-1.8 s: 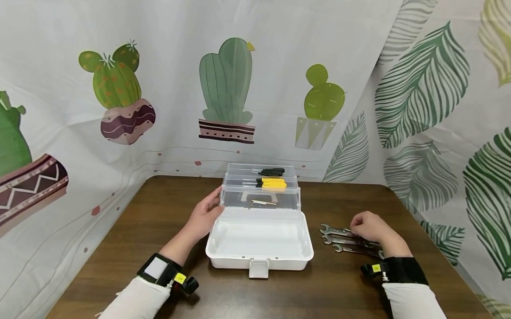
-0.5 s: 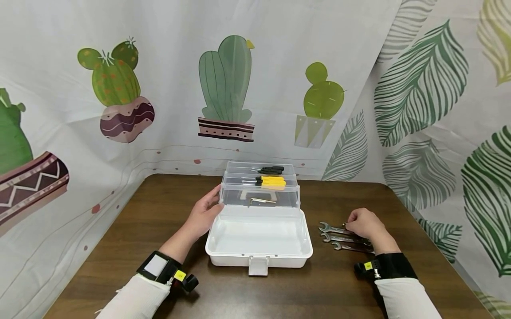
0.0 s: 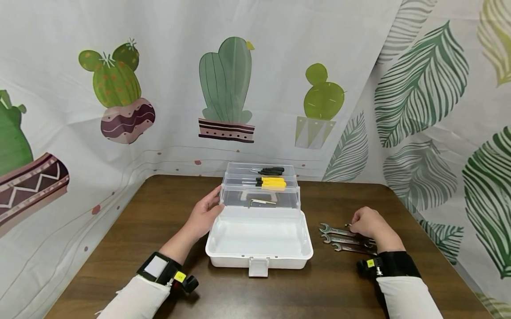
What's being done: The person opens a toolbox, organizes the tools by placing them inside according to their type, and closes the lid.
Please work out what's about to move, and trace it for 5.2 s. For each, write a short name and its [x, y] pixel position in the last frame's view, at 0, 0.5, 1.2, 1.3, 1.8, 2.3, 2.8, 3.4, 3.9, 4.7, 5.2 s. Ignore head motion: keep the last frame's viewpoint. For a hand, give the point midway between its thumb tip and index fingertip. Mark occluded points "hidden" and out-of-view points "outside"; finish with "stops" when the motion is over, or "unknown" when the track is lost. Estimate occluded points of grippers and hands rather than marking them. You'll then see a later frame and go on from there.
small silver hex key: [349, 225] [351, 225] [356, 221] [358, 220] [357, 218] [351, 213] [334, 208] [317, 210] [303, 207] [253, 201] [250, 203]
right hand: [350, 228] [352, 229] [356, 224] [356, 222] [350, 214] [342, 207] [328, 207] [313, 211] [298, 205] [256, 205] [255, 206]

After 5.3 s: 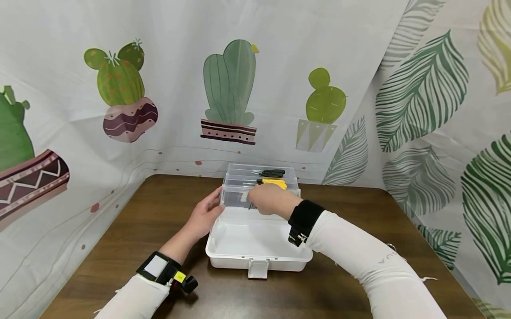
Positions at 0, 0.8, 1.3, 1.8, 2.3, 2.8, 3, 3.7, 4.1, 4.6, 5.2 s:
right hand: [255, 207] [249, 206] [254, 210] [299, 204] [341, 227] [347, 237] [347, 238] [349, 237] [350, 236] [350, 236] [350, 232]

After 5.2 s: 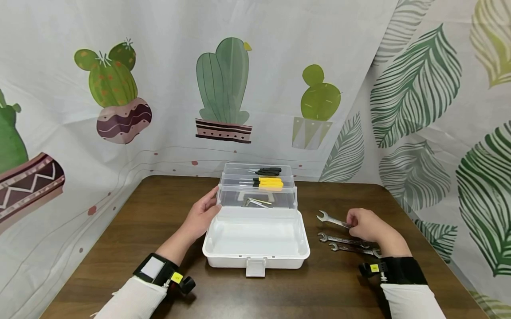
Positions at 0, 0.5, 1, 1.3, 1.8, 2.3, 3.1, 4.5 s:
large silver wrench: [349, 226] [341, 219] [327, 221] [312, 223] [281, 221] [258, 226] [254, 238] [254, 247]
right hand: [347, 229] [339, 221] [325, 225] [312, 227] [283, 222] [261, 224] [255, 237] [256, 247]

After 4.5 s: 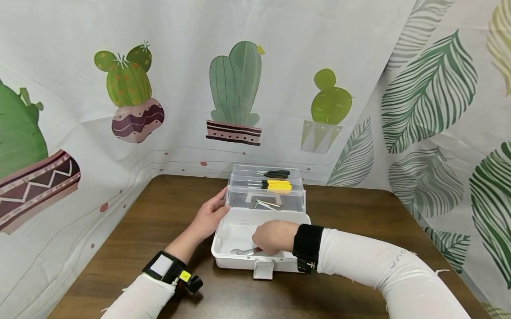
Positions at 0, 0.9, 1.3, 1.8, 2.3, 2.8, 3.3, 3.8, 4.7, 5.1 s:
large silver wrench: [263, 248] [262, 250] [262, 249] [262, 236] stops
right hand: [264, 249] [263, 249] [263, 250] [261, 247] [269, 233] [328, 225] [354, 233] [350, 242] stops

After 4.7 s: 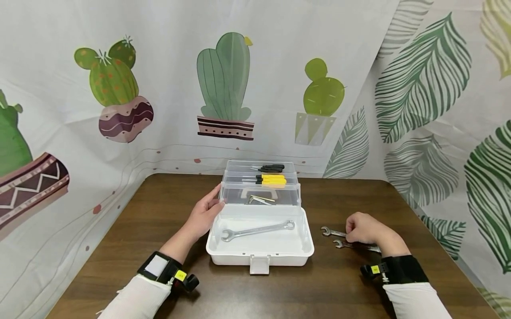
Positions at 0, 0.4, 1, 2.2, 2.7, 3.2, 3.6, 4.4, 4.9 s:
medium silver wrench: [347, 236] [347, 235] [347, 234] [347, 234] [346, 234] [345, 232] [345, 230] [339, 222] [330, 224]
right hand: [346, 237] [347, 237] [348, 236] [346, 236] [345, 236] [344, 234] [343, 231] [338, 225] [328, 226]

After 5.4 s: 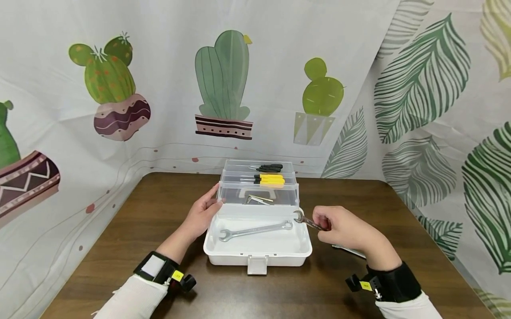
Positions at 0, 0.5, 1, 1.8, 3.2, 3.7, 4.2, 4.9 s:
medium silver wrench: [320, 228] [305, 224] [277, 220] [251, 232] [253, 248] [253, 249] [255, 250] [262, 250]
right hand: [317, 229] [303, 225] [279, 220] [252, 230] [254, 244] [255, 246] stops

